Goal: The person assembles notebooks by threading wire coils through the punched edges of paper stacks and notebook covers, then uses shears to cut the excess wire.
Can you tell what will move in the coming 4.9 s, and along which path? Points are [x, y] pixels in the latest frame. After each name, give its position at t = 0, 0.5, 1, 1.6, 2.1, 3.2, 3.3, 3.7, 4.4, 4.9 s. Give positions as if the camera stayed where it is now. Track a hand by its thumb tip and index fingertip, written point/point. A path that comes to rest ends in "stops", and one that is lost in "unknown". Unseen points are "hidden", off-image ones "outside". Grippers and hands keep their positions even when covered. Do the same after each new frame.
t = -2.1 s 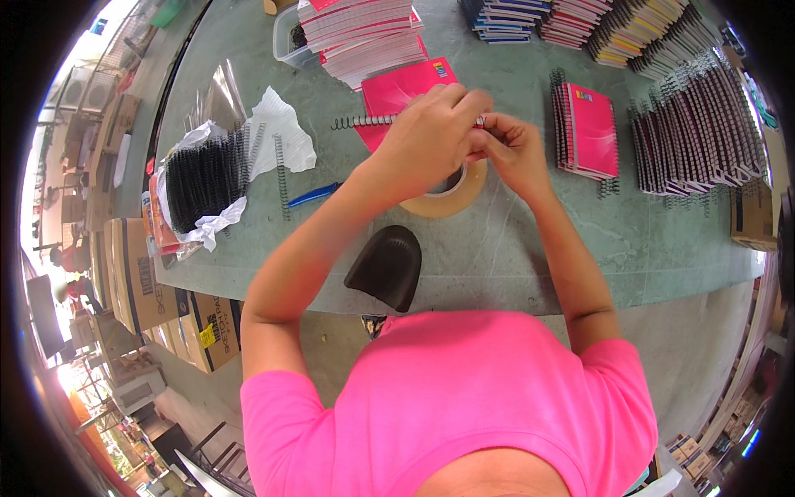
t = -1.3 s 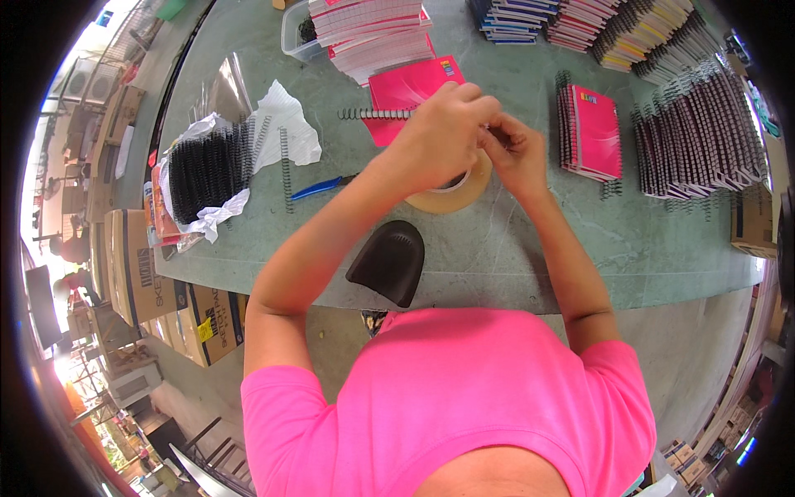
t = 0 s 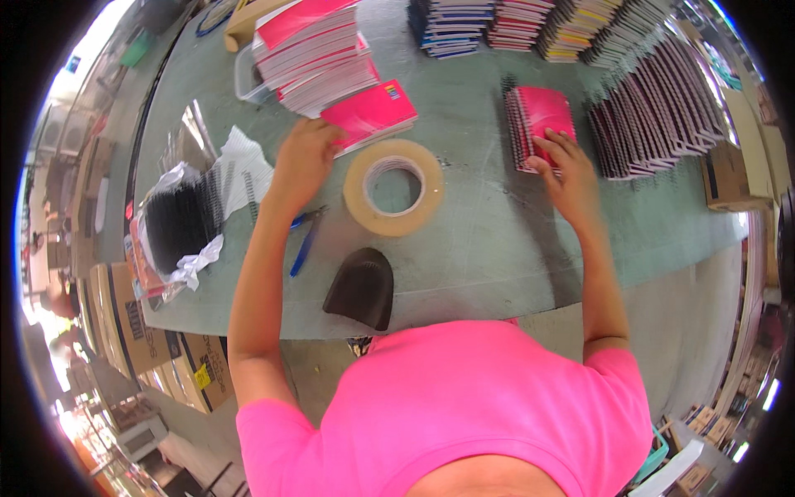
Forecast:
pink notebook: [368, 113] [362, 113] [378, 158] [385, 153] [382, 157] [379, 155] [383, 149] [386, 159] [382, 154] [377, 155]
black wire coil: [251, 196] [251, 196] [251, 214] [272, 209] [270, 208] [266, 205] [223, 217] [277, 204] [278, 195] [276, 192]
left hand: [334, 153]/[339, 135] [335, 150]/[336, 132] [253, 179]/[244, 176] [326, 179]/[318, 166] [325, 171]/[325, 172] [335, 191]/[324, 171] [343, 188]/[335, 144] [453, 365]/[471, 329] [326, 176]/[315, 156] [313, 180]/[305, 172]
right hand: [532, 161]/[539, 138] [443, 145]/[436, 117] [373, 154]/[372, 146] [366, 152]/[359, 145] [364, 161]/[353, 153] [354, 168]/[347, 156] [345, 170]/[339, 151] [367, 155]/[358, 149] [356, 165]/[344, 151] [347, 162]/[350, 142]

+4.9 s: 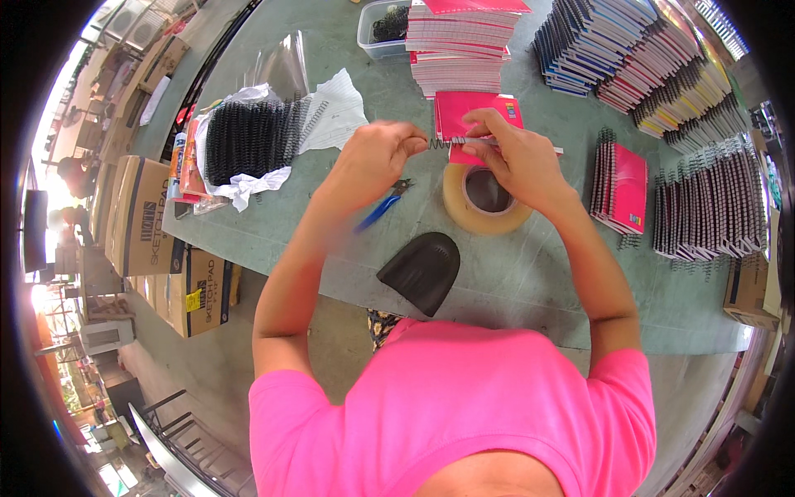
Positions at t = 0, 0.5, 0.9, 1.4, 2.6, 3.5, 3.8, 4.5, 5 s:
pink notebook: [497, 152] [499, 149] [498, 155] [503, 161] [514, 160] [474, 154] [514, 150] [623, 188] [633, 190]
black wire coil: [416, 143] [414, 134] [457, 140] [487, 143] [495, 145] [479, 146] [534, 145] [607, 180] [616, 183]
pink notebook: [478, 111] [478, 111] [478, 111] [478, 111] [478, 111] [478, 111] [478, 111] [482, 115] [463, 119]
black rounded rubber pad: [421, 272] [444, 255] [432, 126] [469, 119] [499, 276] stops
left hand: [421, 149]/[416, 139] [435, 243]/[439, 216] [454, 178]/[468, 162] [462, 124]/[477, 100] [516, 164]/[520, 140] [540, 173]/[547, 164] [517, 186]/[520, 156] [472, 136]/[467, 123] [441, 146]/[445, 123]
right hand: [465, 146]/[471, 130] [510, 147]/[507, 138] [508, 155]/[503, 143] [508, 158]/[505, 144] [521, 165]/[513, 151] [521, 178]/[513, 171] [556, 171]/[550, 161] [644, 183]/[655, 175] [487, 124]/[499, 120]

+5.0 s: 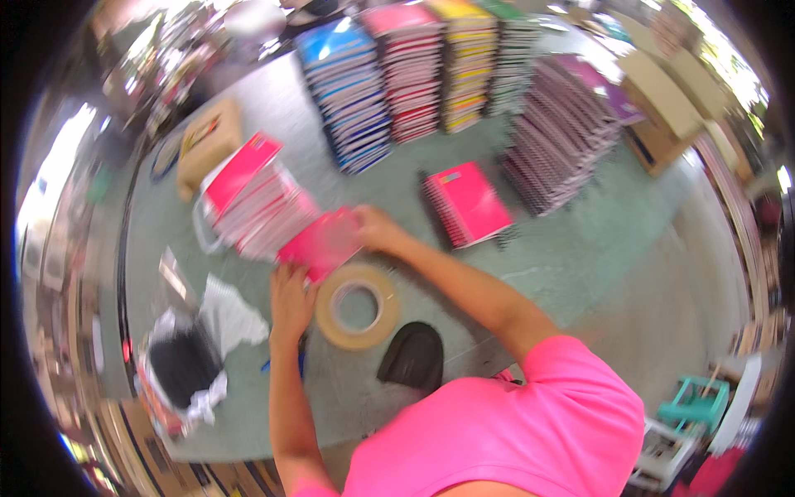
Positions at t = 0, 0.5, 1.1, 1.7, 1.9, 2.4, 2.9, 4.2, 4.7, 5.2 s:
pink notebook: [323, 244] [317, 280] [335, 282] [327, 280] [328, 275] [338, 267] [342, 269] [329, 282] stops
black wire coil: hidden hidden [210, 323] [198, 315] [192, 335] [284, 318] [294, 302] [281, 305] [261, 300] [257, 298]
blue-handled wire cutters: [297, 357] [297, 357] [297, 357] [297, 357] [297, 357] [297, 357] [297, 357] [298, 353] [277, 333] [283, 321]
left hand: [314, 285]/[305, 264] [281, 308]/[285, 287] [218, 333]/[213, 339] [201, 325]/[191, 324] [196, 320]/[195, 311] [303, 304]/[295, 294] [302, 288]/[294, 278] [309, 375]/[290, 340] [292, 339]/[279, 321] [293, 323]/[278, 315]
right hand: [341, 236]/[350, 224] [334, 233]/[346, 185] [336, 283]/[338, 271] [318, 281]/[313, 272] [318, 280]/[312, 270] [315, 289]/[321, 273] [323, 285]/[315, 278] [301, 291]/[297, 276] [308, 289]/[306, 273] [308, 291]/[306, 279]

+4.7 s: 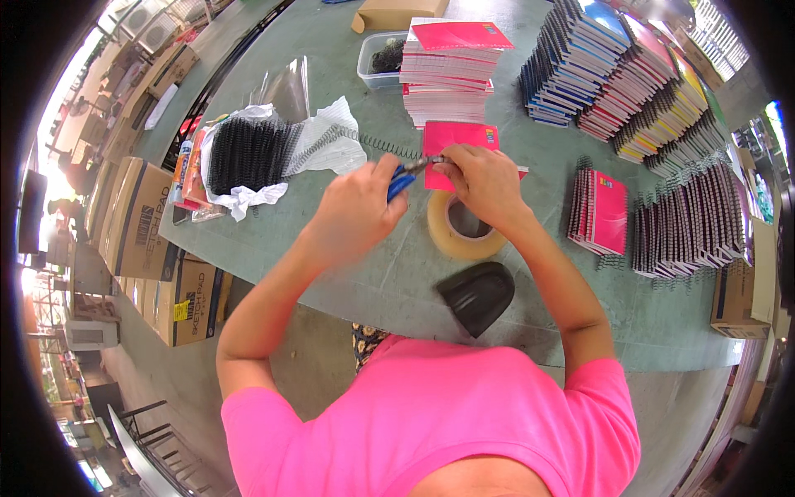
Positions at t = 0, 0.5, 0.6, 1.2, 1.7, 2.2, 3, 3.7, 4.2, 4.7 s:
pink notebook: [466, 175] [466, 176] [464, 177] [475, 173] [468, 175] [480, 183] [481, 183] [460, 184] [475, 184] [468, 182]
black wire coil: [385, 147] [384, 143] [377, 154] [408, 143] [384, 171] [456, 163] [413, 171] [426, 175] [421, 173] [405, 171]
black rounded rubber pad: [477, 296] [477, 296] [477, 296] [477, 296] [486, 296] [425, 187] [454, 269] [453, 303] [453, 303] [460, 306]
blue-handled wire cutters: [402, 178] [417, 172] [412, 175] [397, 252] stops
left hand: [394, 198]/[392, 176] [401, 187]/[390, 171] [396, 189]/[384, 176] [486, 282]/[486, 257] [478, 297]/[471, 271] [409, 170]/[420, 136] [451, 254]/[460, 229] [436, 184]/[432, 158] [431, 183]/[421, 169] [454, 305]/[451, 283]
right hand: [437, 168]/[445, 155] [436, 170]/[441, 160] [434, 172]/[438, 157] [499, 177]/[497, 167] [492, 164]/[489, 161] [500, 170]/[498, 168] [501, 182]/[503, 175] [498, 190]/[489, 175] [462, 186]/[455, 168] [455, 176]/[461, 163]

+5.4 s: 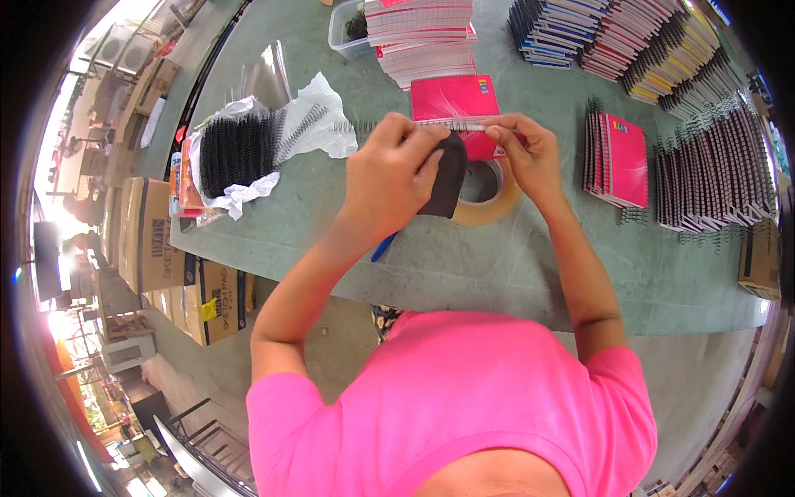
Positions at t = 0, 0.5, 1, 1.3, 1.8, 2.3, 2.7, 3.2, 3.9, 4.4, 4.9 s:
pink notebook: [470, 140] [483, 141] [467, 144] [464, 150] [468, 133] [474, 147] [475, 148] [475, 147] [473, 143] [458, 147] [645, 112]
black wire coil: [404, 125] [426, 113] [436, 122] [427, 137] [438, 109] [460, 132] [450, 134] [456, 130] [457, 126] [447, 131] [647, 119]
black rounded rubber pad: [439, 176] [461, 179] [486, 246] [480, 266] stops
left hand: [431, 154]/[436, 135] [465, 152]/[475, 134] [498, 219]/[504, 197] [522, 344]/[506, 320] outside/[460, 493] [466, 144]/[463, 119] [479, 144]/[475, 116] [473, 144]/[473, 120] [509, 142]/[509, 123] [507, 144]/[512, 135] [458, 94]/[451, 62]
right hand: [485, 130]/[480, 126] [513, 125]/[489, 118] [528, 121]/[502, 106] [482, 152]/[488, 133] [507, 145]/[508, 124] [494, 143]/[490, 126] [491, 147]/[489, 132] [501, 143]/[491, 129] [502, 147]/[491, 143] [504, 153]/[495, 142] [634, 144]/[646, 108]

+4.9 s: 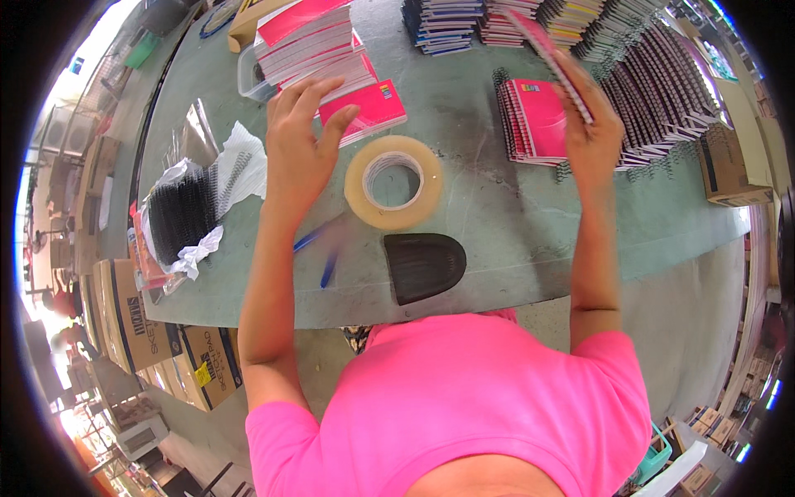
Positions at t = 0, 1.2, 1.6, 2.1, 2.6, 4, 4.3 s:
pink notebook: [548, 62] [550, 117] stops
black wire coil: [554, 70] hidden [517, 119] stops
pink notebook: [365, 109] [384, 126] [383, 154] [375, 150] [380, 145] [370, 143] [381, 145]
black wire coil: hidden hidden [229, 175] [219, 186] [318, 180] [308, 163] [312, 164]
left hand: [351, 107]/[338, 78] [341, 145]/[350, 121] [237, 182]/[233, 180] [220, 187]/[209, 189] [336, 175]/[337, 165] [323, 170]/[318, 162] [355, 234]/[352, 210]
right hand: [547, 99]/[549, 58] [449, 113]/[447, 65] [377, 153]/[372, 143] [374, 148]/[364, 140] [355, 148]/[347, 136] [341, 149]/[345, 136] [351, 162]/[351, 147]

